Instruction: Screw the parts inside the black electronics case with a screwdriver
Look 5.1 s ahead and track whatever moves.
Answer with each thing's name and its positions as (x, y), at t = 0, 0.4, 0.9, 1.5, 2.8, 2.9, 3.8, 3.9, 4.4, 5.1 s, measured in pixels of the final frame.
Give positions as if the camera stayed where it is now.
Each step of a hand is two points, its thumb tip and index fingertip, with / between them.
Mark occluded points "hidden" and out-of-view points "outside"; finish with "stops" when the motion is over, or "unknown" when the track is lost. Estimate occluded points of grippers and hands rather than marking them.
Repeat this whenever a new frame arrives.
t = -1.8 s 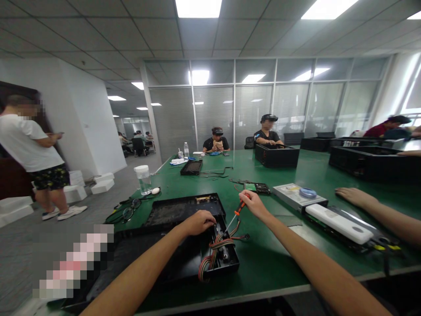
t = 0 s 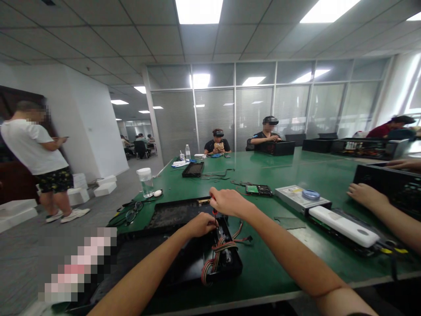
orange-handled screwdriver: (215, 212) (218, 212) (217, 211) (219, 209) (251, 207) (238, 280) (224, 227) (228, 222) (247, 200) (240, 205)
black case panel with colored wires: (170, 262) (170, 261) (170, 262) (170, 259) (170, 254) (170, 256) (179, 230) (177, 228) (170, 215) (170, 215)
black case panel with small circuit board: (185, 213) (185, 213) (185, 213) (185, 213) (185, 213) (187, 209) (181, 210) (179, 222) (182, 252) (176, 257)
left hand: (215, 228)/(218, 229) (214, 228)/(218, 229) (213, 228)/(217, 229) (211, 229)/(216, 230) (196, 229)/(188, 228) (193, 218)/(189, 217) (183, 232)/(186, 227) (180, 254)/(183, 249) (189, 264)/(188, 254) (197, 225)/(198, 220)
right hand: (208, 199)/(214, 197) (213, 197)/(222, 198) (214, 198)/(221, 198) (214, 196)/(221, 197) (241, 211)/(241, 219) (235, 270)/(234, 265) (227, 232)/(223, 231) (225, 224)/(218, 221) (242, 202)/(241, 203) (235, 207)/(239, 213)

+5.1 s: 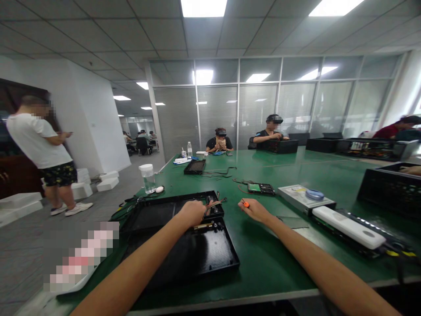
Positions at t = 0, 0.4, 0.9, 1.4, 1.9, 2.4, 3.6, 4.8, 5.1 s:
orange-handled screwdriver: (245, 204) (245, 204) (244, 203) (244, 204) (244, 204) (244, 204) (235, 210) (226, 212) (225, 213)
left hand: (201, 222)/(202, 218) (223, 229)/(221, 230) (217, 219)/(218, 222) (220, 236)/(221, 239) (221, 228)/(222, 228) (221, 227)/(221, 229) (220, 229)/(225, 217) (221, 229)/(222, 227) (221, 228)/(222, 228)
right hand: (240, 206)/(244, 211) (241, 206)/(244, 212) (241, 206)/(245, 211) (240, 206)/(244, 211) (240, 206)/(244, 212) (240, 207)/(243, 211) (240, 199)/(240, 201) (231, 207)/(228, 207) (229, 209)/(224, 208)

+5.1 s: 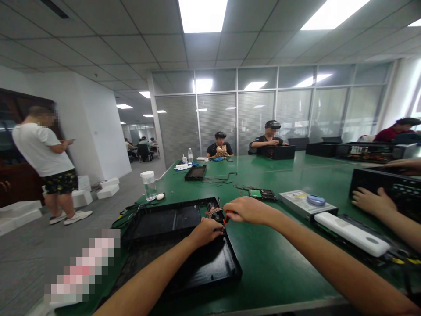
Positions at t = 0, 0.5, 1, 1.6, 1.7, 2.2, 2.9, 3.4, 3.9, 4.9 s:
orange-handled screwdriver: (226, 219) (228, 218) (228, 217) (247, 197) (245, 196) (257, 203) (254, 295) (256, 236) (257, 203) (232, 220)
black case panel with colored wires: (175, 220) (175, 220) (175, 220) (175, 220) (175, 220) (175, 220) (177, 217) (179, 232) (182, 258) (179, 255)
black case panel with small circuit board: (181, 263) (181, 262) (181, 262) (181, 262) (183, 261) (183, 261) (189, 269) (194, 238) (198, 213) (198, 213)
left hand: (223, 235)/(224, 234) (223, 235)/(225, 234) (223, 235)/(225, 233) (223, 233)/(226, 235) (224, 238)/(226, 241) (218, 217)/(218, 214) (189, 231)/(191, 226) (191, 259)/(193, 254) (189, 297)/(189, 283) (208, 227)/(209, 228)
right hand: (230, 215)/(226, 214) (230, 214)/(228, 213) (227, 207)/(233, 206) (259, 196)/(256, 206) (257, 196)/(256, 205) (243, 206)/(247, 209) (259, 287)/(255, 288) unknown

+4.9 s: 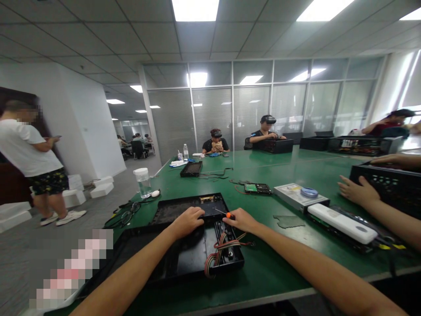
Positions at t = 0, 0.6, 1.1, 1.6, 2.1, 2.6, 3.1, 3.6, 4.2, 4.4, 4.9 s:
orange-handled screwdriver: (227, 215) (226, 216) (232, 202) (231, 208) (229, 211) (217, 209) (220, 208) (220, 210) (236, 192) (232, 201) (233, 280)
left hand: (202, 224)/(203, 224) (216, 221)/(219, 222) (214, 225)/(216, 225) (214, 225)/(216, 225) (215, 225)/(217, 225) (214, 225)/(216, 226) (214, 226)/(216, 226) (214, 225)/(217, 226) (210, 214)/(213, 216) (200, 221)/(200, 221) (194, 218)/(196, 213)
right hand: (224, 220)/(231, 225) (223, 221)/(230, 226) (237, 212)/(234, 202) (241, 195)/(240, 199) (235, 201)/(235, 203) (211, 199)/(219, 194) (214, 196)/(222, 193) (216, 196)/(224, 198) (241, 207)/(238, 203) (232, 209)/(235, 212) (245, 283)/(236, 272)

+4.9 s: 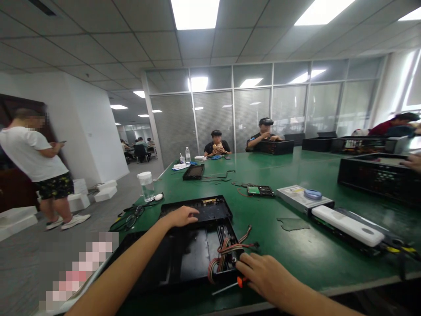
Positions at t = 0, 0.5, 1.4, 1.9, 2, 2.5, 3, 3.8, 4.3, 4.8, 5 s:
orange-handled screwdriver: (237, 283) (255, 281) (236, 226) (246, 210) (246, 209) (233, 231) (231, 256) (234, 208) (233, 214) (232, 216) (229, 215)
black case panel with colored wires: (172, 259) (193, 264) (177, 218) (176, 214) stops
black case panel with small circuit board: (195, 212) (196, 207) (184, 260) (178, 252) (179, 253) (179, 253) (178, 254) stops
left hand: (198, 221)/(200, 216) (199, 220)/(198, 219) (189, 297)/(188, 301) (198, 258)/(197, 256) (205, 243)/(207, 239) (210, 228)/(209, 232) (212, 225)/(212, 227) (218, 229)/(219, 232) (219, 229)/(220, 229) stops
right hand: (249, 286)/(240, 275) (265, 284)/(258, 282) (239, 228)/(228, 220) (249, 212)/(242, 209) (249, 211)/(242, 209) (232, 237)/(225, 232) (234, 260)/(232, 262) (238, 216)/(239, 211) (241, 204)/(242, 208) (239, 209)/(239, 211) (231, 207)/(239, 210)

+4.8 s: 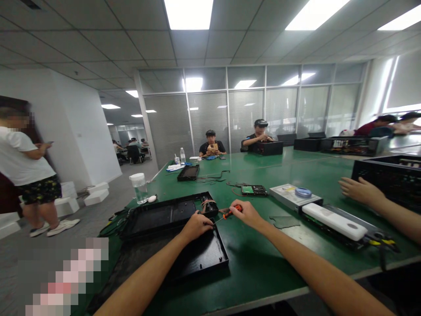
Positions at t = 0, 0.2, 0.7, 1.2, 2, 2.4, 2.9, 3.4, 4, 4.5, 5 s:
orange-handled screwdriver: (225, 216) (222, 215) (214, 212) (215, 212) (243, 193) (225, 278) (237, 263) (233, 231) (231, 206) (227, 207) (218, 212)
black case panel with colored wires: (169, 216) (169, 216) (169, 216) (169, 216) (169, 216) (166, 219) (168, 217) (166, 259) (174, 254) (170, 257) (172, 258)
black case panel with small circuit board: (170, 258) (171, 259) (169, 260) (168, 261) (166, 261) (165, 266) (181, 258) (182, 233) (183, 213) stops
left hand: (213, 228)/(214, 229) (213, 228)/(214, 227) (213, 229)/(213, 226) (212, 229)/(213, 227) (215, 235)/(216, 232) (186, 219)/(185, 218) (182, 223)/(185, 218) (181, 288)/(186, 281) (189, 227)/(190, 217) (187, 228)/(194, 228) (196, 223)/(198, 224)
right hand: (231, 209)/(232, 211) (223, 207)/(231, 210) (208, 201)/(215, 199) (215, 209)/(218, 206) (236, 201)/(239, 202) (232, 288)/(221, 274) (238, 271)/(240, 270) unknown

